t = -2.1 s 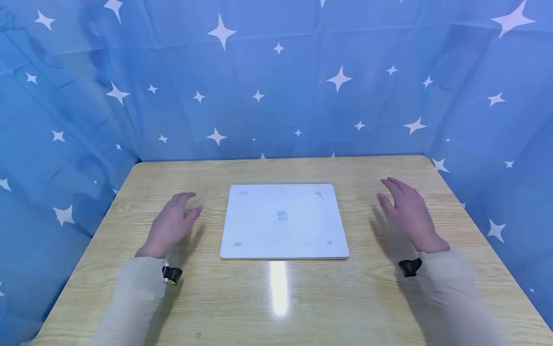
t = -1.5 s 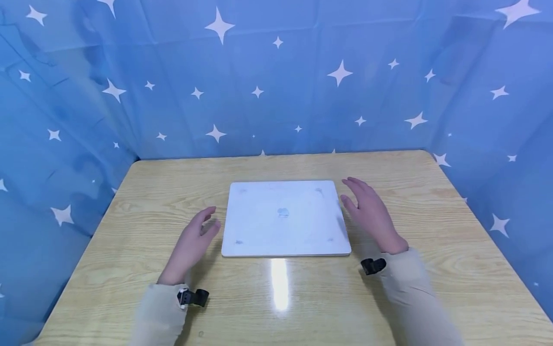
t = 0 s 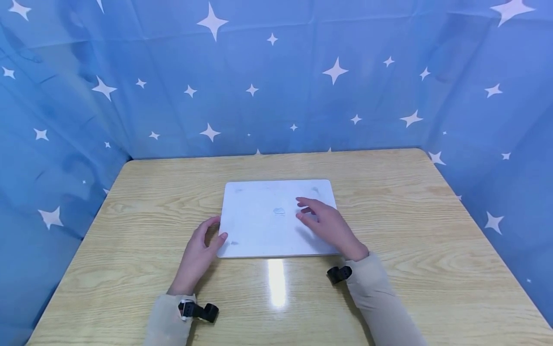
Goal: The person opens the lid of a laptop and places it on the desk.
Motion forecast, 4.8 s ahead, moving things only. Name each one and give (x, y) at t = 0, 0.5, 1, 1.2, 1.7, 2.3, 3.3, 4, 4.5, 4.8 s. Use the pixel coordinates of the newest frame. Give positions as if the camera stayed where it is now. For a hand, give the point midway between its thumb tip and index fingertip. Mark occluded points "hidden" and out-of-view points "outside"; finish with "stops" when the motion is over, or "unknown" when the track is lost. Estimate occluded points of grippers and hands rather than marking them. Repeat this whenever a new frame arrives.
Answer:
left hand: (229, 226) (239, 235) (242, 240) (242, 239) unknown
right hand: (304, 207) (294, 226) (286, 234) (284, 237) unknown

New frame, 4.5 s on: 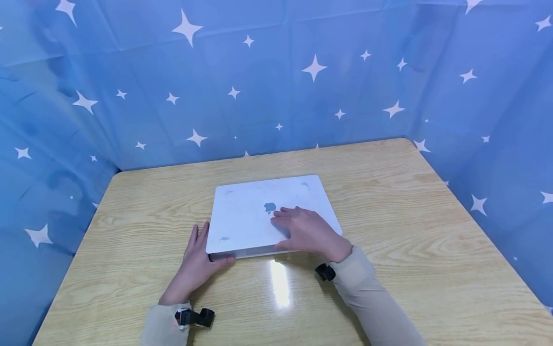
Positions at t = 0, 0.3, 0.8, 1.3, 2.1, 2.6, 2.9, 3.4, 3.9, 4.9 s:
right hand: (281, 237) (281, 236) (281, 235) (281, 233) (281, 230) (278, 230) (278, 227) (276, 220) (274, 214) (273, 201)

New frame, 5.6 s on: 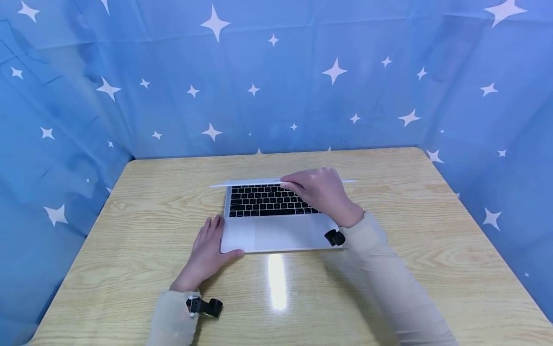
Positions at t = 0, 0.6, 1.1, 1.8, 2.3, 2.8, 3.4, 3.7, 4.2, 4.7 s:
silver laptop: (282, 203) (282, 201) (281, 201) (282, 198) (282, 196) (282, 194) stops
right hand: (289, 184) (289, 178) (290, 177) (290, 166) (288, 159) (289, 150) (290, 148) (290, 144) (289, 141) (293, 143)

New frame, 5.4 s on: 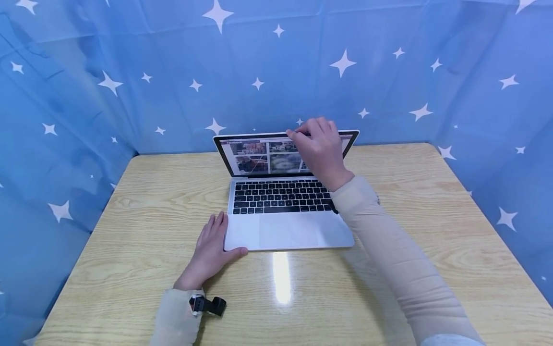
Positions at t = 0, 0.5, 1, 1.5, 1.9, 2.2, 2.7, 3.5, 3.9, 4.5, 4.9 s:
right hand: (299, 135) (297, 132) (297, 132) (298, 130) (298, 127) (298, 125) (296, 123) stops

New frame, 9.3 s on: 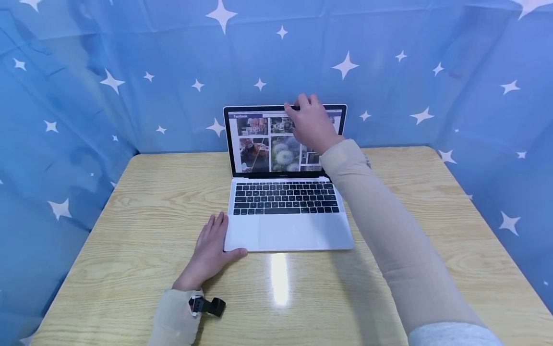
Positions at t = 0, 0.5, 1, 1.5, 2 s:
right hand: (296, 113) (296, 114) (296, 115) (298, 116) (299, 128)

